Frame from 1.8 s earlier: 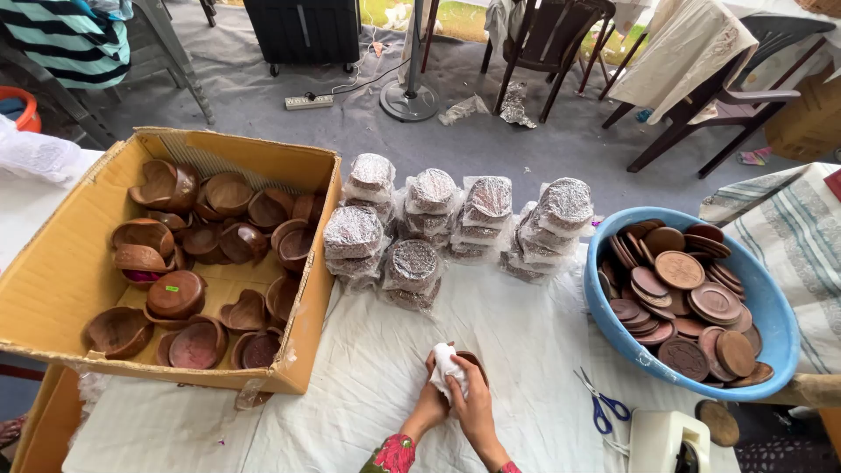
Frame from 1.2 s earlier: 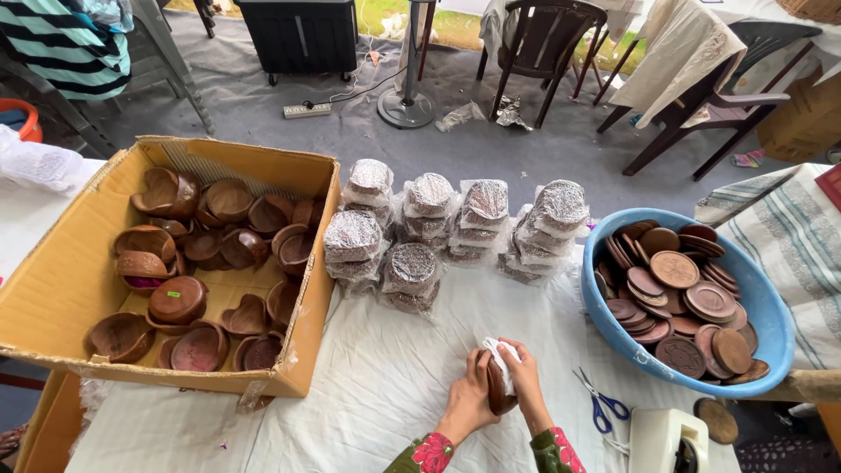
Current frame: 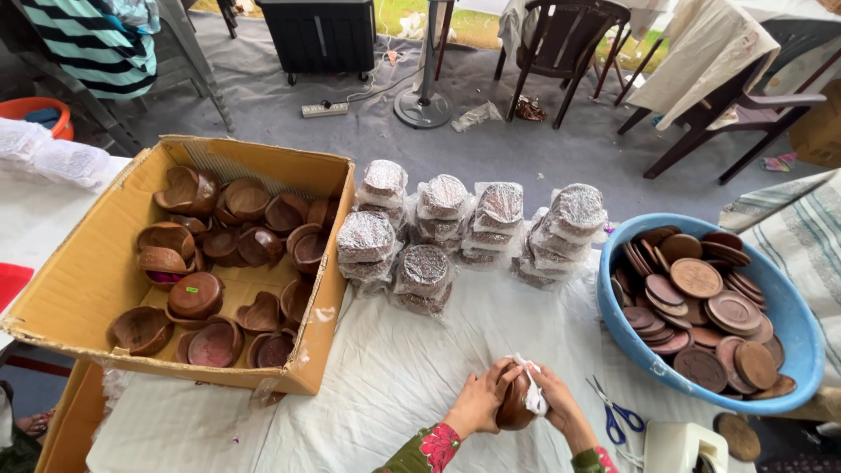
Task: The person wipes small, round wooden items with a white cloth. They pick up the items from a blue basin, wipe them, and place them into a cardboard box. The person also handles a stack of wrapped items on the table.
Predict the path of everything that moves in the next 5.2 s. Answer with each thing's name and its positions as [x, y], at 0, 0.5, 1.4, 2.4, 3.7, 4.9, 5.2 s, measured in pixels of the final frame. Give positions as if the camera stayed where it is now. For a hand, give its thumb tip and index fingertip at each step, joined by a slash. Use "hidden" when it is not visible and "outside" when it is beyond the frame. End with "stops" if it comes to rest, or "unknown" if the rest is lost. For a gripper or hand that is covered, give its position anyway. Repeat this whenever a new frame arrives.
round wooden coaster holder: [514, 397] [485, 387] [500, 386] [518, 403] [491, 390] [507, 397] [497, 404]
white wiping cloth: [532, 388] [498, 381] [514, 376] [537, 392] [516, 397] [487, 400] [501, 401]
left hand: [496, 425]/[518, 365] [488, 403]/[481, 349] [502, 420]/[495, 352] [503, 429]/[528, 378] [509, 426]/[475, 361] [489, 426]/[479, 368] [497, 419]/[493, 372]
right hand: [532, 366]/[521, 362] [495, 388]/[508, 363] [515, 367]/[527, 353] [542, 379]/[528, 376] [515, 392]/[508, 386] [480, 418]/[494, 385] [497, 398]/[496, 392]

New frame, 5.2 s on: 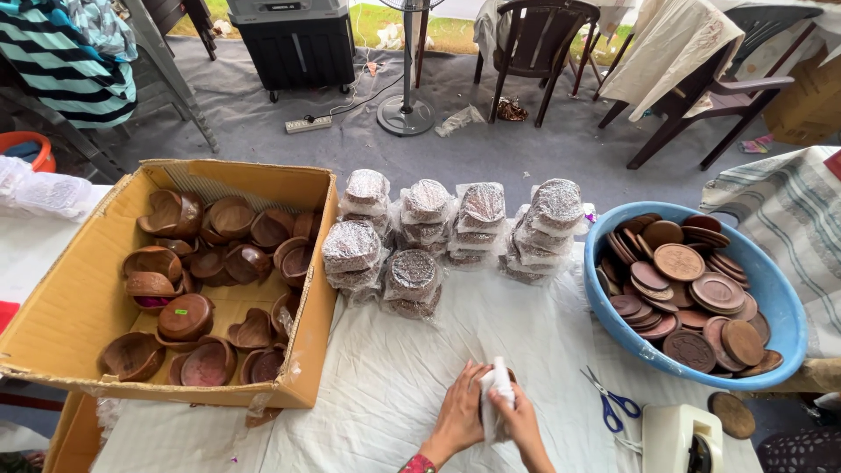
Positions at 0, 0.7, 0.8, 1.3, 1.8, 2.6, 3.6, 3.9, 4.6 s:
round wooden coaster holder: [491, 398] [493, 408] [497, 407] [500, 399] [505, 401] [507, 395] [495, 394] [479, 377] [470, 373]
white wiping cloth: [497, 395] [508, 404] [511, 406] [512, 402] [509, 368] [514, 377] [505, 366] [479, 380] [468, 390]
left hand: [493, 413]/[485, 367] [508, 444]/[498, 376] [508, 440]/[501, 374] [508, 428]/[501, 366] [504, 441]/[503, 366] [512, 431]/[497, 359] [505, 430]/[487, 358] [484, 411]/[485, 358] [483, 406]/[438, 358]
right hand: [493, 393]/[491, 387] [510, 386]/[502, 380] [513, 387]/[504, 382] [505, 401]/[512, 390] [510, 371]/[508, 363] [512, 383]/[516, 366] [504, 374]/[507, 356] [477, 396]/[486, 372] [475, 408]/[464, 394]

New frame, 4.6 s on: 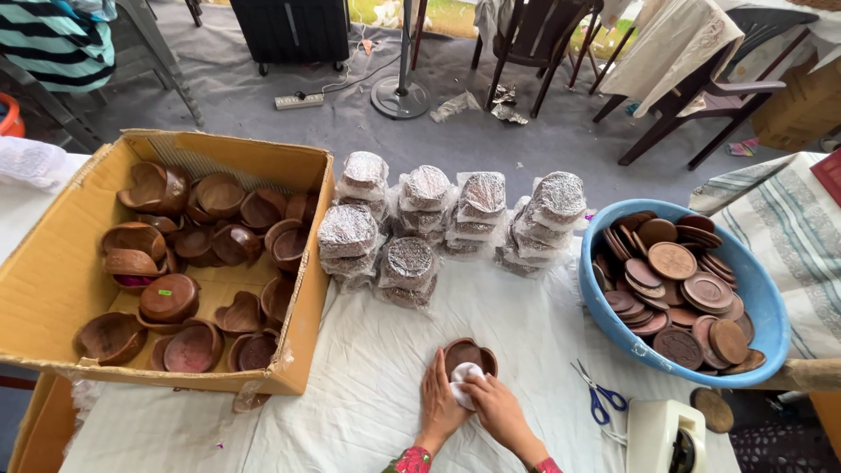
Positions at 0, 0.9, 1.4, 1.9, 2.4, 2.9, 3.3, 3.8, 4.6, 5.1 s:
white wiping cloth: [465, 382] [468, 361] [466, 386] [464, 361] [456, 364] [458, 384] [455, 368] [465, 383] [465, 373] [469, 385]
left hand: [479, 398]/[436, 349] [481, 398]/[444, 351] [483, 403]/[442, 352] [483, 399]/[441, 351] [478, 399]/[443, 351] [484, 406]/[446, 353] [478, 399]/[443, 354] [485, 402]/[444, 353] [483, 403]/[452, 361] [491, 407]/[450, 365]
right hand: [472, 400]/[461, 386] [471, 386]/[464, 371] [468, 374]/[474, 375] [463, 360]/[472, 343] [463, 365]/[461, 353] [458, 387]/[464, 384] [461, 363]/[458, 353] [471, 371]/[476, 366] [471, 381]/[471, 360] [474, 394]/[467, 394]

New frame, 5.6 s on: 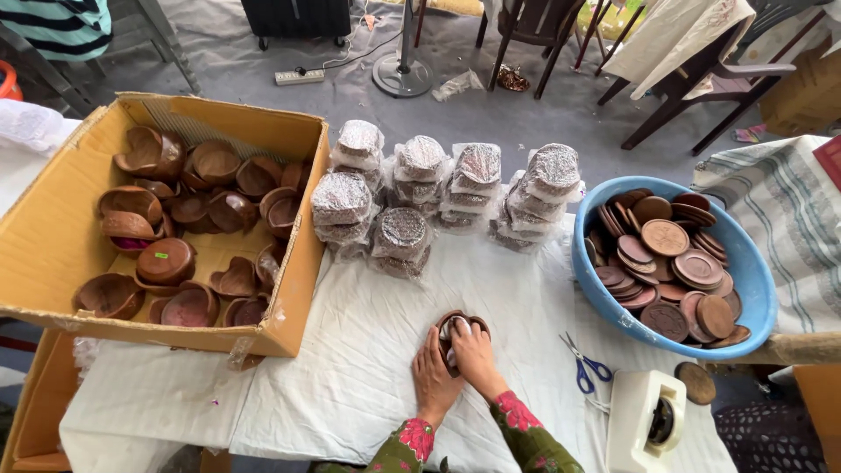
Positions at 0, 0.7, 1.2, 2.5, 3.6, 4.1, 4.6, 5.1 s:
white wiping cloth: [456, 336] [455, 339] [449, 348] [454, 336] [464, 331] [536, 349] [517, 366] [521, 369]
left hand: [467, 364]/[432, 328] [470, 366]/[431, 326] [468, 368]/[430, 325] [467, 361]/[432, 323] [472, 365]/[432, 323] [562, 392]/[538, 332] [513, 374]/[514, 353] [521, 369]/[515, 355]
right hand: [459, 348]/[454, 326] [461, 341]/[464, 323] [449, 352]/[445, 346] [462, 337]/[463, 321] [470, 323]/[465, 319] [531, 354]/[532, 338] [627, 306]/[629, 288] [697, 222]/[713, 202]

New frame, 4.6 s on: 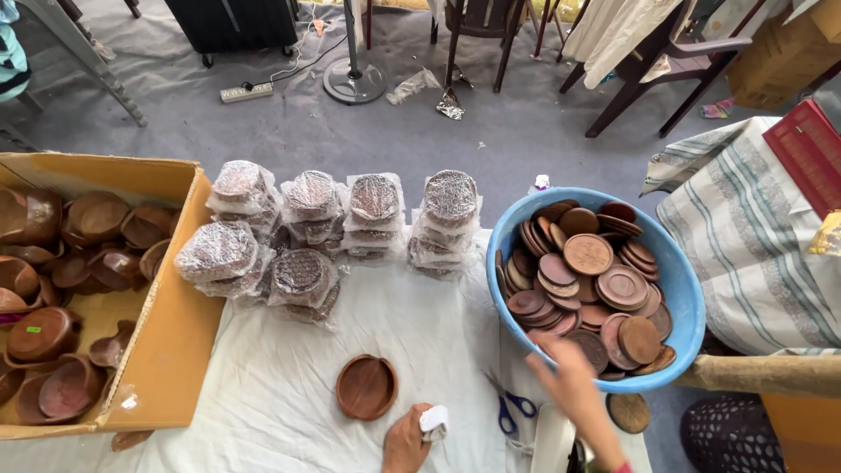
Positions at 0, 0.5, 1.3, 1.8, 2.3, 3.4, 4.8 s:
dark purplish wooden coaster: hidden hidden hidden [542, 239] [583, 264] [565, 316] [388, 421]
reddish wooden coaster: hidden hidden hidden hidden hidden [553, 326] [361, 430]
brown carved wooden coaster: hidden hidden hidden hidden hidden [551, 328] [371, 424]
left hand: [431, 429]/[429, 408] [438, 424]/[431, 409] [439, 421]/[433, 406] [439, 425]/[432, 404] [434, 428]/[429, 405] [435, 438]/[427, 411] outside/[364, 385]
right hand: [531, 360]/[533, 338] [627, 243]/[642, 220] [537, 242]/[545, 238] [548, 244]/[560, 238] [590, 256]/[597, 244] [582, 306]/[558, 303] [395, 429]/[386, 409]

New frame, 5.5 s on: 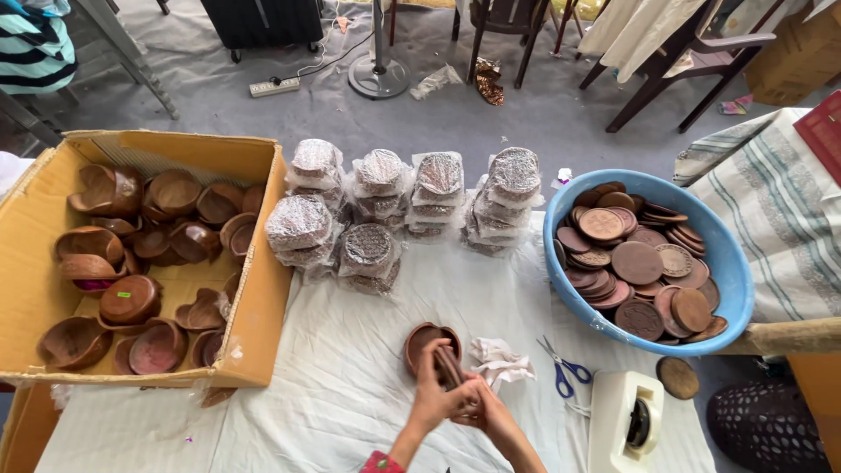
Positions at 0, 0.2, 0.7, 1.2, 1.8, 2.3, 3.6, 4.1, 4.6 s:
white wiping cloth: [501, 363] [500, 359] [499, 353] [497, 351] [497, 356] [496, 354] [452, 413] [450, 376] [465, 349]
dark purplish wooden coaster: [452, 368] [398, 355] hidden hidden [368, 367] [367, 380] [448, 380] [454, 355] [464, 381]
reddish wooden coaster: [447, 369] [408, 356] [379, 367] [383, 373] [392, 398] stops
brown carved wooden coaster: [442, 371] [408, 356] [373, 368] [377, 373] [418, 425] stops
left hand: [475, 386]/[446, 342] [429, 373]/[397, 322] [401, 381]/[365, 333] [408, 384]/[368, 339] [404, 385]/[399, 360] [368, 374]/[358, 371] [427, 356]/[450, 338] [414, 347]/[454, 331] [473, 402]/[458, 352]
right hand: [478, 383]/[461, 375] [485, 370]/[489, 359] [479, 372]/[480, 344] [484, 371]/[482, 344] [486, 376]/[483, 352] [500, 367]/[491, 349] [477, 356]/[458, 356] [462, 379]/[457, 350] [477, 357]/[469, 329]

